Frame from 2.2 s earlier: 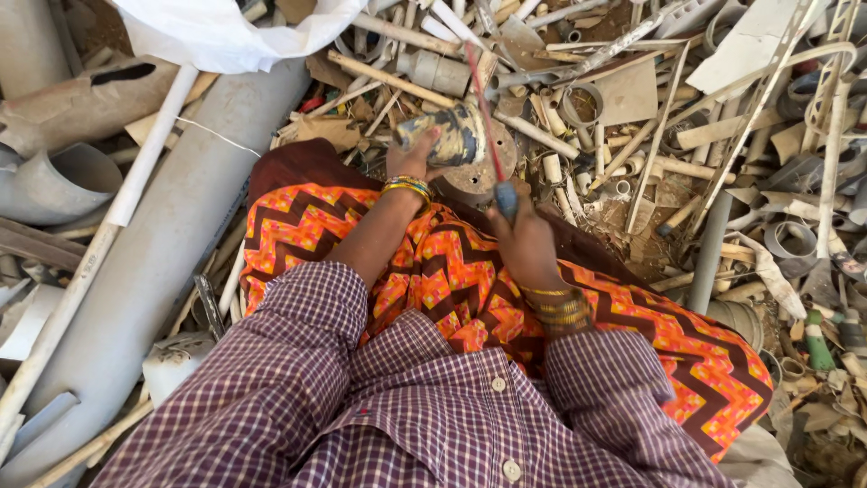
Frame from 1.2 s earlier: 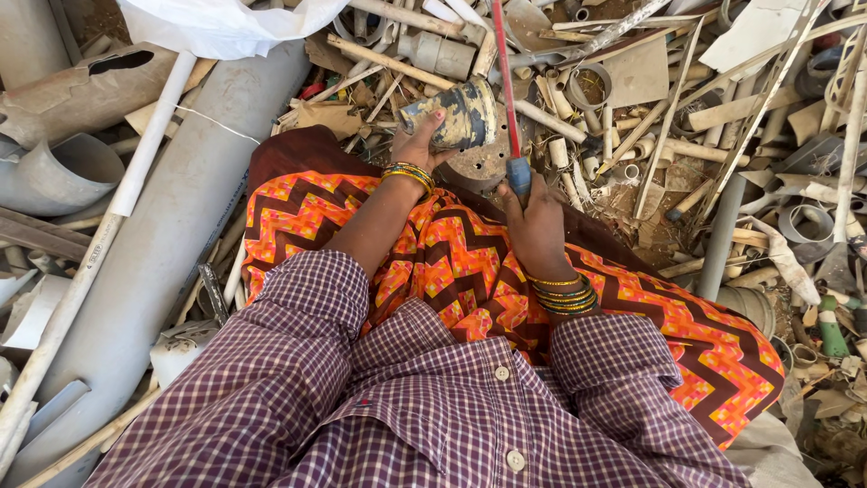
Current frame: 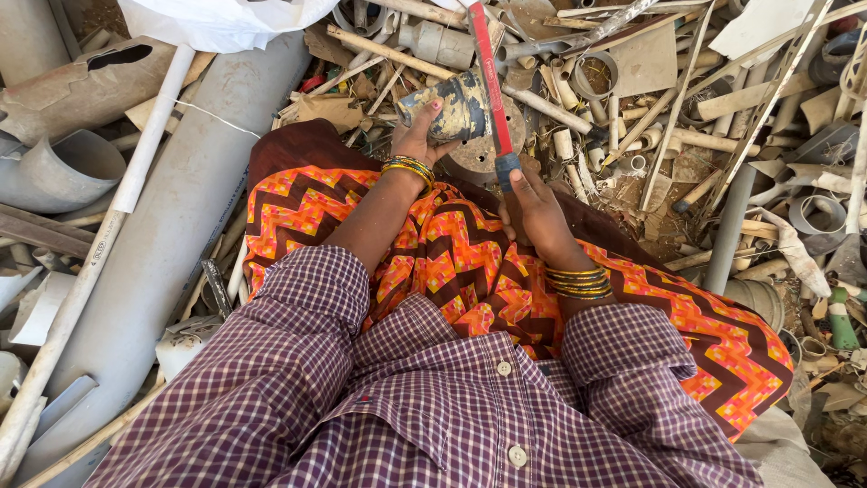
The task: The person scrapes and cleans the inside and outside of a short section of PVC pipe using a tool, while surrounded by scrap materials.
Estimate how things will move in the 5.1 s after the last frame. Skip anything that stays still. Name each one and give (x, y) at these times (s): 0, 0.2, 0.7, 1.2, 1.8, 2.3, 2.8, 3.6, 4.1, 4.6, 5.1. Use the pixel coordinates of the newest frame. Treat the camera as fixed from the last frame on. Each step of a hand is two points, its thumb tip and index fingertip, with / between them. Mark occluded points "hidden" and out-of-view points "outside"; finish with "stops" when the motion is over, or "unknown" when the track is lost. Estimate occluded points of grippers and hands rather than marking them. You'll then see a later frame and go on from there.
red-bladed knife with blue handle: (500, 130) (498, 135) (500, 132) (503, 130) (492, 138) (491, 142) (525, 125) (491, 145) (497, 140) (486, 138) (489, 147)
left hand: (436, 104)/(429, 101) (434, 104)/(431, 102) (442, 104)/(427, 104) (435, 103)/(425, 105) (423, 104)/(415, 106) (432, 107)/(403, 104) (428, 103)/(408, 106) (416, 99)/(417, 111) (430, 103)/(406, 105) (435, 109)/(412, 103) (442, 117)/(417, 105)
right hand: (514, 171)/(500, 178) (511, 172)/(491, 188) (503, 170)/(522, 169) (518, 162)/(501, 187) (511, 170)/(495, 200) (494, 183)/(517, 193) (536, 159)/(514, 189) (510, 176)/(500, 208) (502, 176)/(530, 176) (501, 170)/(486, 197) (492, 183)/(506, 190)

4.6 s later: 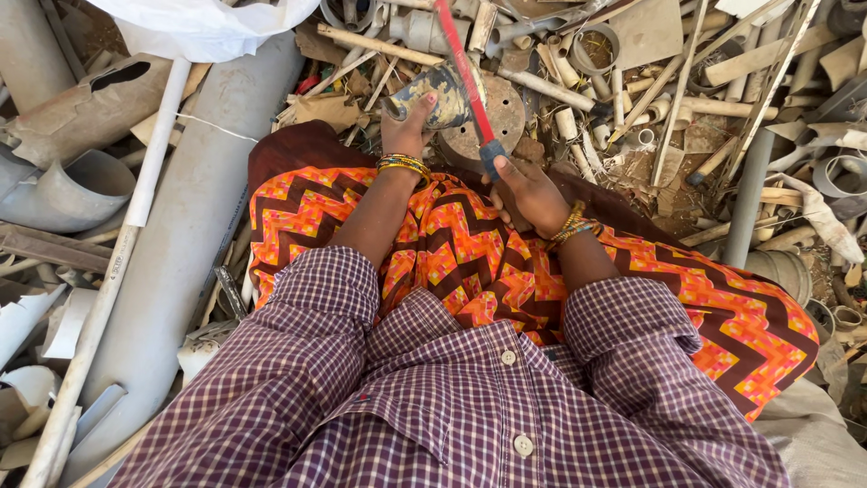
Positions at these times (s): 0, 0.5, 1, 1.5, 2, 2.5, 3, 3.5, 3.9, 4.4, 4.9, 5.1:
stained grey PVC pipe fitting: (433, 98) (437, 105) (431, 99) (435, 102) (436, 101) (444, 95) (456, 105) stops
red-bladed knife with blue handle: (482, 122) (487, 131) (487, 121) (485, 129) (485, 133) (479, 132) (482, 132) (474, 139) (480, 131) (462, 141) (483, 123) (475, 132)
left hand: (430, 96)/(407, 92) (438, 104)/(412, 94) (437, 99)/(414, 89) (439, 102)/(408, 91) (438, 105)/(408, 93) (444, 104)/(406, 95) (439, 99)/(423, 106) (433, 95)/(428, 109) (431, 92)/(421, 118) (436, 99)/(427, 115) (449, 110)/(418, 118) (446, 106)/(422, 115)
right hand: (498, 153)/(486, 183) (492, 168)/(508, 175) (499, 153)/(492, 178) (495, 163)/(511, 170) (492, 164)/(505, 164) (487, 163)/(499, 164) (486, 165)/(500, 171) (477, 166)/(497, 161) (482, 166)/(503, 161) (472, 169)/(502, 150) (482, 161)/(505, 165) (480, 161)/(498, 167)

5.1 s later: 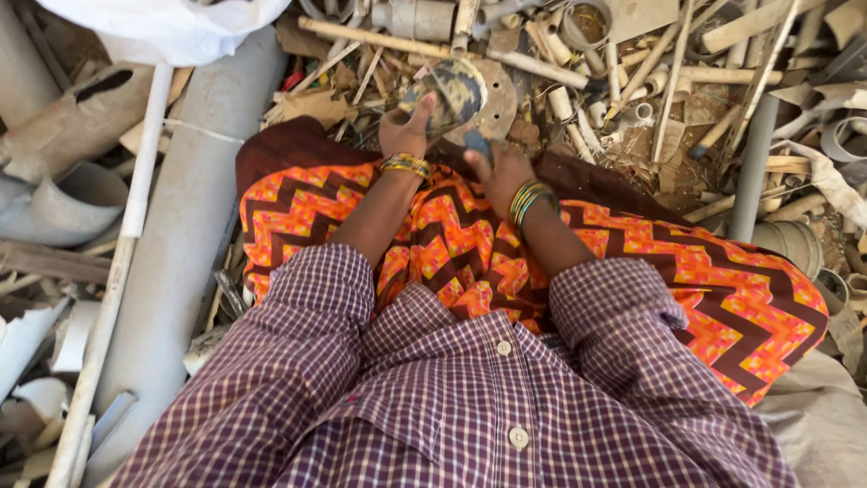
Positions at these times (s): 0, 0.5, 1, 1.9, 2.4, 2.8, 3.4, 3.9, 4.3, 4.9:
red-bladed knife with blue handle: (461, 119) (463, 113) (469, 111) (472, 118) (467, 116) (475, 111) (475, 109) (457, 121) (455, 120) (479, 101)
left hand: (429, 94)/(407, 106) (442, 102)/(407, 103) (443, 107)/(412, 98) (441, 105)/(409, 102) (438, 101)/(407, 98) (425, 88)/(405, 96) (433, 97)/(436, 102) (429, 91)/(436, 97) (415, 80)/(429, 97) (421, 89)/(428, 118)
right hand: (466, 150)/(487, 154) (473, 147)/(491, 145) (475, 139)/(495, 148) (473, 149)/(494, 154) (468, 146)/(490, 147) (480, 143)/(498, 148) (477, 142)/(497, 150) (468, 156)/(495, 153) (466, 157)/(492, 157) (485, 136)/(507, 144)

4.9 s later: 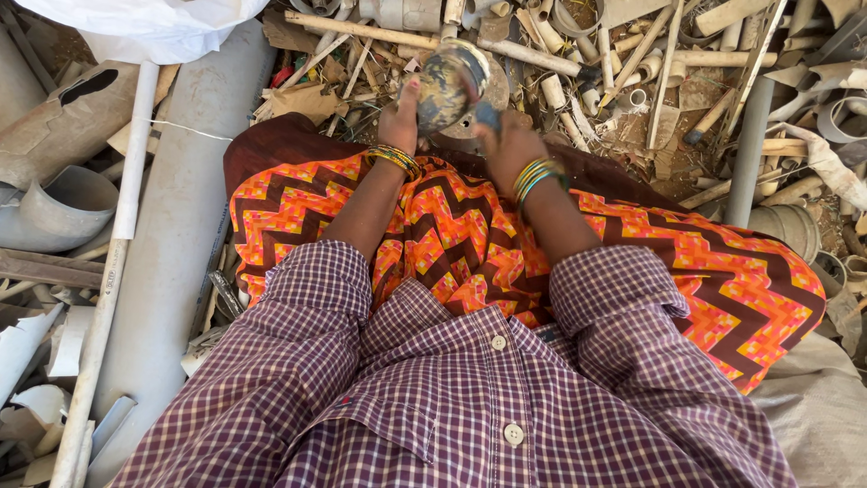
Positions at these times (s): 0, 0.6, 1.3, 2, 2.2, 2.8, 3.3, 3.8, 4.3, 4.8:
red-bladed knife with blue handle: (471, 92) (462, 100) (473, 103) (454, 111) (492, 85) (466, 103) (484, 90) (502, 70) (453, 120) (471, 110)
left hand: (413, 82)/(422, 111) (410, 83)/(416, 111) (411, 85)/(414, 110) (408, 80)/(412, 111) (419, 85)/(411, 106) (414, 92)/(405, 100) (417, 84)/(411, 114) (409, 81)/(408, 102) (418, 80)/(450, 101) (416, 85)/(454, 111)
right hand: (479, 128)/(502, 135) (471, 133)/(494, 130) (475, 137)/(500, 140) (472, 150)/(495, 149) (492, 119)/(513, 122) (483, 145)/(502, 153) (508, 131)/(526, 127) (510, 116)/(522, 96) (464, 147)/(486, 145) (478, 125)/(500, 142)

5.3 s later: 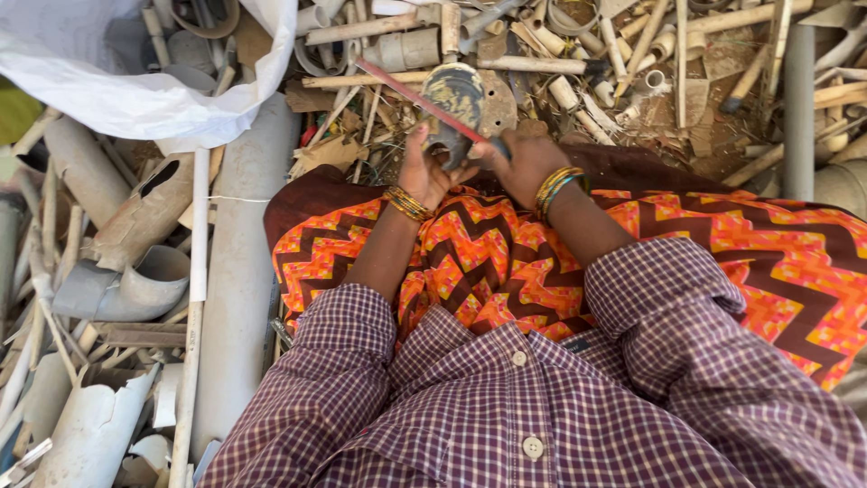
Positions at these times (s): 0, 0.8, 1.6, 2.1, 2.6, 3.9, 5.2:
stained grey PVC pipe fitting: (450, 114) (453, 113) (473, 110) (446, 107) (467, 110) (444, 100) (445, 102)
red-bladed knife with blue handle: (467, 131) (466, 140) (526, 98) (464, 142) (524, 95) (473, 144) (469, 143)
left hand: (422, 124)/(455, 132) (449, 132)/(451, 142) (470, 146)/(459, 135) (452, 136)/(445, 134) (469, 153)/(455, 138) (451, 137)/(437, 129) (468, 148)/(435, 126)
right hand: (486, 140)/(509, 141) (477, 151)/(495, 166) (526, 110)/(544, 126) (479, 157)/(507, 160) (525, 110)/(544, 122) (483, 157)/(509, 163) (484, 157)/(511, 154)

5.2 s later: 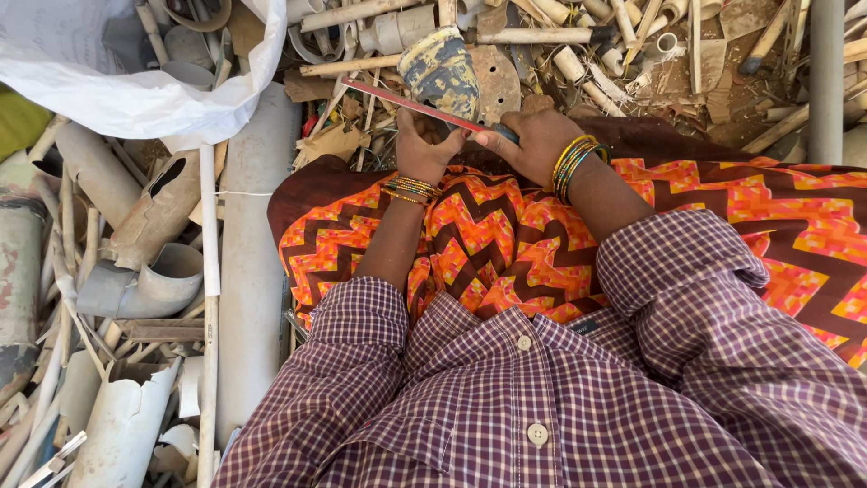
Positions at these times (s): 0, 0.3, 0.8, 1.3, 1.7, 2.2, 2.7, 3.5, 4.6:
stained grey PVC pipe fitting: (439, 81) (437, 81) (442, 85) (436, 89) (453, 90) (498, 87) (505, 77) (358, 98) (371, 67)
red-bladed knife with blue handle: (465, 123) (465, 125) (472, 121) (489, 86) (499, 55) (571, 25) (597, 17) (490, 103) (475, 173)
left hand: (465, 129)/(430, 107) (465, 128)/(427, 106) (465, 130)/(429, 110) (460, 125)/(417, 105) (467, 134)/(419, 108) (492, 156)/(459, 92) (454, 116)/(435, 85) (335, 109)/(366, 87) (357, 102)/(378, 59)
right hand: (479, 137)/(510, 131) (479, 136)/(508, 143) (485, 129)/(511, 122) (498, 105)/(524, 95) (512, 93)/(529, 92) (545, 56)/(551, 77) (559, 67)/(560, 78) (515, 168)/(509, 148) (513, 209)/(500, 156)

